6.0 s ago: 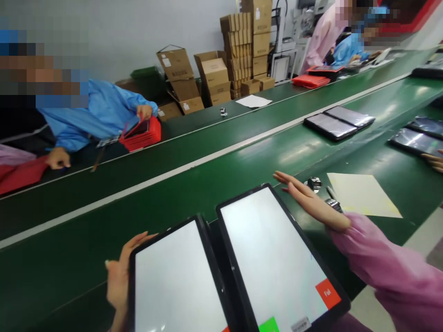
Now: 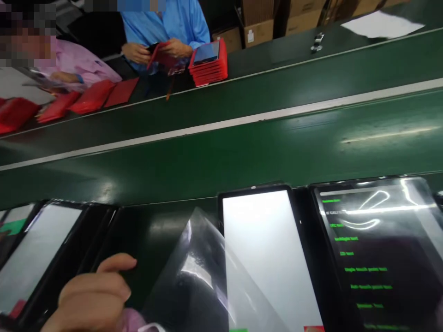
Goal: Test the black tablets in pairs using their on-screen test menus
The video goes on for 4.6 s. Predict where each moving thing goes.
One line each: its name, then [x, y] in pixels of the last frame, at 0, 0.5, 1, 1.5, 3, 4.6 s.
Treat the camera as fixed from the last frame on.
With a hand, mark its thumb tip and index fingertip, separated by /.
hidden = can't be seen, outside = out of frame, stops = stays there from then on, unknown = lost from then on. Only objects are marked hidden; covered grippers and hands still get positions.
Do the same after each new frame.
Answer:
clear screen film with label: hidden hidden [263, 259] [248, 135] hidden hidden

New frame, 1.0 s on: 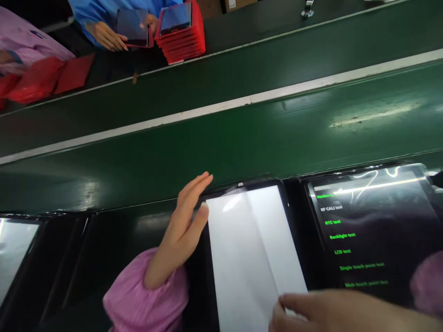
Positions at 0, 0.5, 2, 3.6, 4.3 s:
black tablet: [255, 263] [255, 263] [255, 263] [260, 265] [260, 275]
black tablet: [377, 249] [377, 249] [377, 249] [364, 240] [392, 274]
clear screen film with label: [253, 258] [223, 125] hidden hidden hidden
left hand: [206, 204]/[214, 183] [209, 185]/[227, 187] [230, 305]/[196, 263] [196, 176]/[231, 184] [222, 176]/[236, 188]
right hand: [275, 328]/[273, 321] [265, 129]/[266, 135] outside [404, 154]/[353, 160] outside/[371, 170]

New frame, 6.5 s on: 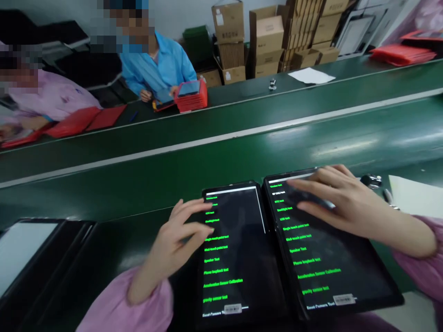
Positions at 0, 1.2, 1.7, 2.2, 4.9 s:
left hand: [202, 227]/[211, 231] [207, 216]/[210, 204] [215, 214]/[217, 204] [236, 262]/[224, 224] unknown

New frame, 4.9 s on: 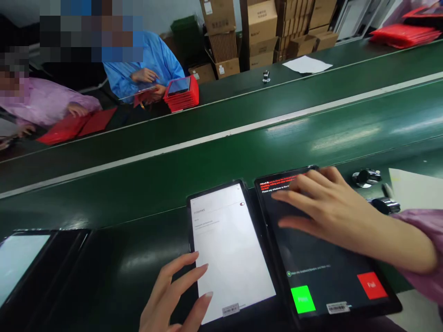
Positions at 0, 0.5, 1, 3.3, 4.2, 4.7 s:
black tablet: [228, 254] [228, 254] [228, 254] [222, 240] [229, 161] [229, 161]
black tablet: [322, 247] [322, 247] [322, 247] [329, 241] [283, 142] [303, 145]
right hand: [276, 217]/[273, 201] [284, 205]/[278, 195] [278, 198]/[275, 192] [349, 210]/[325, 182] [301, 153]/[297, 158] [351, 272]/[333, 281]

